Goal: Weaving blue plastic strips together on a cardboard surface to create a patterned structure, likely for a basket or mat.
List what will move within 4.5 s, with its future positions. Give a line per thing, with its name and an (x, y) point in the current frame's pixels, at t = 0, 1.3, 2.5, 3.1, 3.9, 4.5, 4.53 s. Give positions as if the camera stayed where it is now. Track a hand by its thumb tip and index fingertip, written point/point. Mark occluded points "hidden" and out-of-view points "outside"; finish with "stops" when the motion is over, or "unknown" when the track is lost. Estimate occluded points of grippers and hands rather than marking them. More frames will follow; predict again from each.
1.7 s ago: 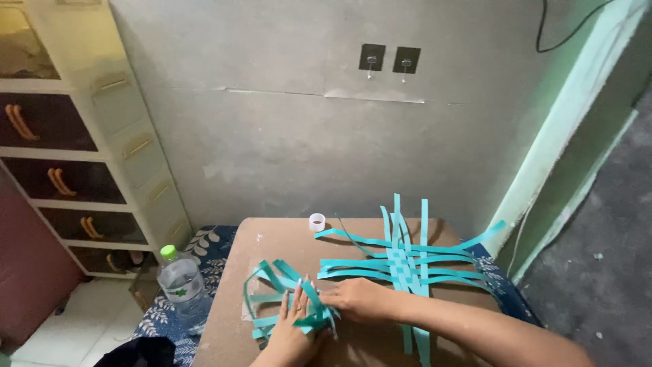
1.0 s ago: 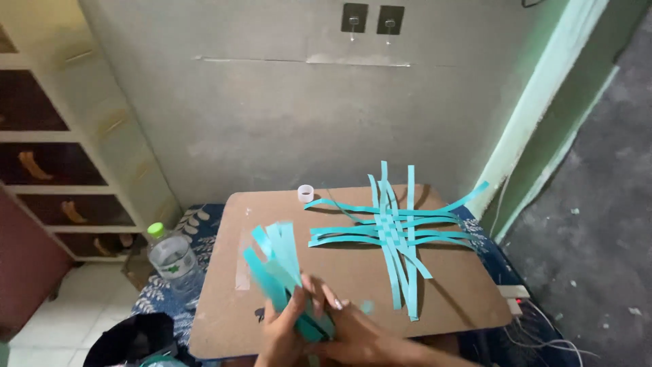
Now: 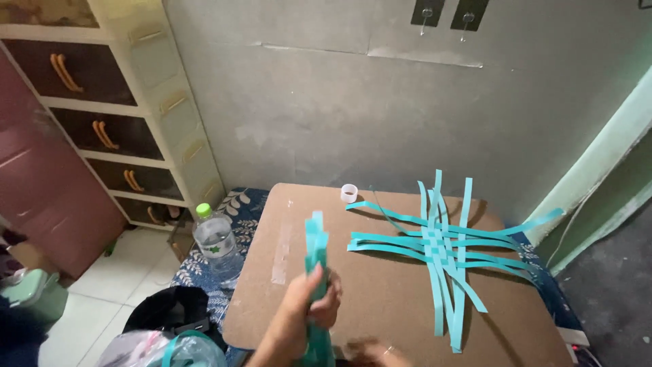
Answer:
bundle of loose blue plastic strips: (318, 285) (388, 181) (391, 175) (397, 180) (354, 189) (342, 193) (340, 194)
left hand: (325, 267)/(334, 293) (395, 181)/(387, 201) (395, 176)/(392, 196) (399, 186)/(388, 210) (394, 196)/(377, 200) (374, 208)/(390, 201) (368, 211)/(388, 205)
right hand: (359, 322)/(359, 334) (402, 181)/(410, 142) (407, 171)/(404, 156) (422, 167)/(419, 165) (410, 179)/(400, 148) (395, 179)/(396, 145) (393, 175)/(390, 149)

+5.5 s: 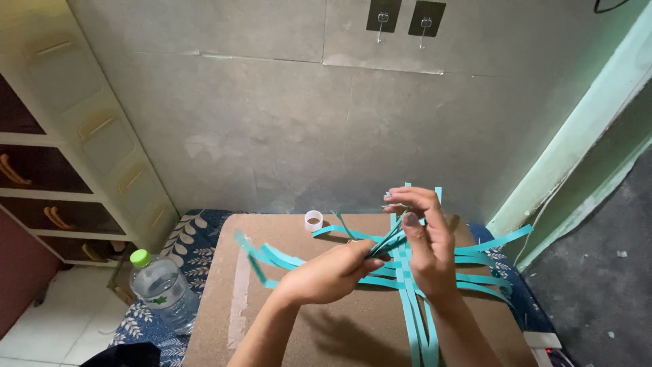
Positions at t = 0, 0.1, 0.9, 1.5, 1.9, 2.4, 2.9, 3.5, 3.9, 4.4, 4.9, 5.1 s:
bundle of loose blue plastic strips: (326, 264) (328, 265) (348, 252) (345, 250) (343, 253) (334, 259) (372, 246) (372, 219) (393, 229) (336, 182) (243, 205) (246, 209)
left hand: (377, 259)/(363, 269) (381, 263)/(371, 273) (380, 250)/(386, 229) (379, 240)/(383, 220) (368, 244)/(373, 256) (371, 246)/(366, 268) (370, 230)/(371, 274) (363, 223)/(360, 238) (374, 238)/(372, 254) (343, 213)/(352, 214) (242, 211)/(271, 217) (244, 217)/(269, 207)
right hand: (408, 214)/(391, 200) (401, 219)/(387, 202) (376, 239)/(375, 212) (381, 223)/(375, 207) (381, 223)/(397, 180) (383, 232)/(384, 203) (383, 229)/(373, 225) (409, 227)/(403, 219) (410, 228)/(419, 196) (383, 235)/(378, 207) (325, 280)/(319, 259) (341, 256)/(333, 271)

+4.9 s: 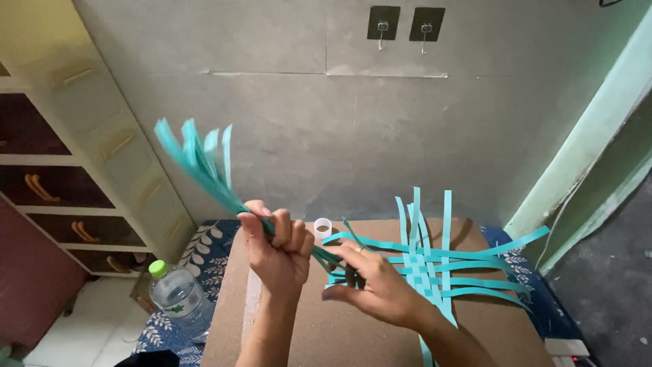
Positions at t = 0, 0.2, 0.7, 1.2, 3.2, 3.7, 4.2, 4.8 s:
bundle of loose blue plastic strips: (244, 211) (247, 215) (255, 226) (252, 231) hidden hidden (391, 217) (398, 265)
left hand: (243, 217)/(270, 221) (244, 222)/(267, 212) (214, 212)/(238, 218) (220, 217)/(247, 230) unknown
right hand: (325, 281)/(320, 261) (340, 258)/(333, 272) (343, 261)/(337, 233) (335, 268)/(334, 257) outside outside outside (437, 220)/(431, 263)

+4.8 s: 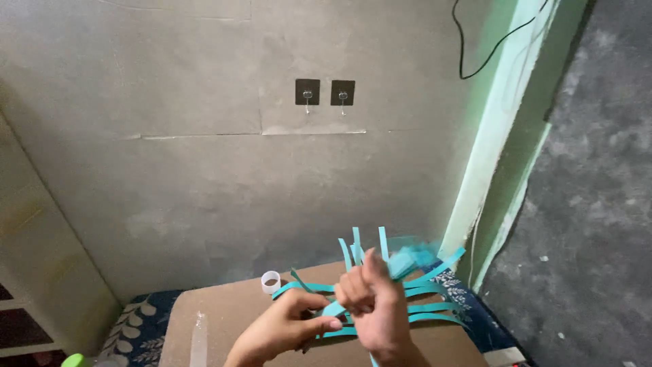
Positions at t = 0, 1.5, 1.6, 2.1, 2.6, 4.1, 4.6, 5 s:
woven blue strip lattice: (379, 304) (379, 304) (379, 304) (375, 311) (340, 328) (311, 354) stops
left hand: (342, 321)/(332, 327) outside outside (348, 317)/(341, 296) (300, 341)/(302, 321) outside/(260, 350) outside/(264, 352) outside
right hand: (377, 250)/(378, 289) outside outside (305, 272)/(304, 273) (266, 315)/(266, 320) (208, 354)/(217, 344) outside/(192, 360) outside/(190, 364)

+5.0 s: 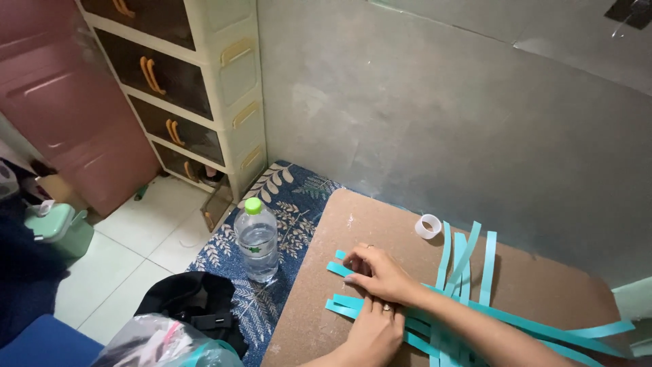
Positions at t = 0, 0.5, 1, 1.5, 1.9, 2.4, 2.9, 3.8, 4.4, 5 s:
woven blue strip lattice: (450, 326) (459, 328) (462, 333) (471, 338) (468, 337) (466, 331) (468, 333) (483, 347) (468, 334) (468, 333)
left hand: (396, 321)/(396, 307) (373, 309)/(369, 299) (360, 303)/(347, 268) (361, 307)/(350, 270) (359, 305)/(345, 269) (362, 306)/(348, 267) (355, 301)/(352, 268) (352, 301)/(347, 291) (335, 258)/(331, 257) (355, 280)/(343, 270)
right hand: (345, 280)/(344, 267) (354, 273)/(346, 263) (371, 274)/(371, 267) (376, 293)/(379, 291) (379, 289)/(378, 288) (374, 293)/(374, 293) (377, 297)/(374, 298) (382, 327)/(385, 316) (373, 301)/(380, 294) (375, 296)/(379, 289)

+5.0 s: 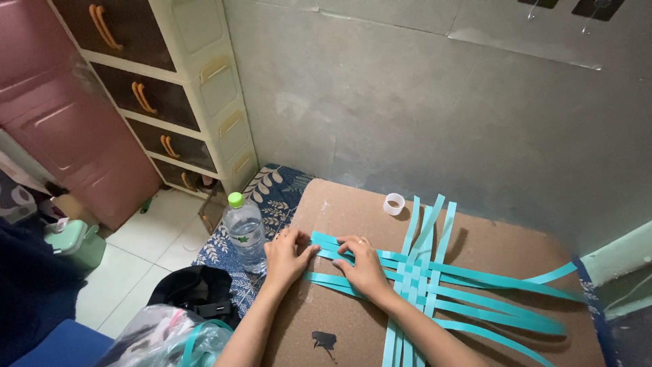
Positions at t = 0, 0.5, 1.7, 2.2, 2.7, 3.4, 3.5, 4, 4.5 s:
left hand: (317, 248)/(307, 241) (318, 248)/(309, 245) (310, 242)/(304, 246) (313, 252)/(310, 248) (314, 257)/(311, 252) (313, 256)/(309, 252) (313, 257)/(309, 254) (314, 256)/(302, 253) (315, 256)/(304, 255)
right hand: (335, 261)/(338, 254) (335, 261)/(338, 255) (340, 284)/(336, 283) (336, 266)/(326, 268) (333, 273)/(333, 277) (334, 272)/(333, 278) (335, 271)/(335, 278) (331, 299)/(330, 289) (334, 295)/(327, 293)

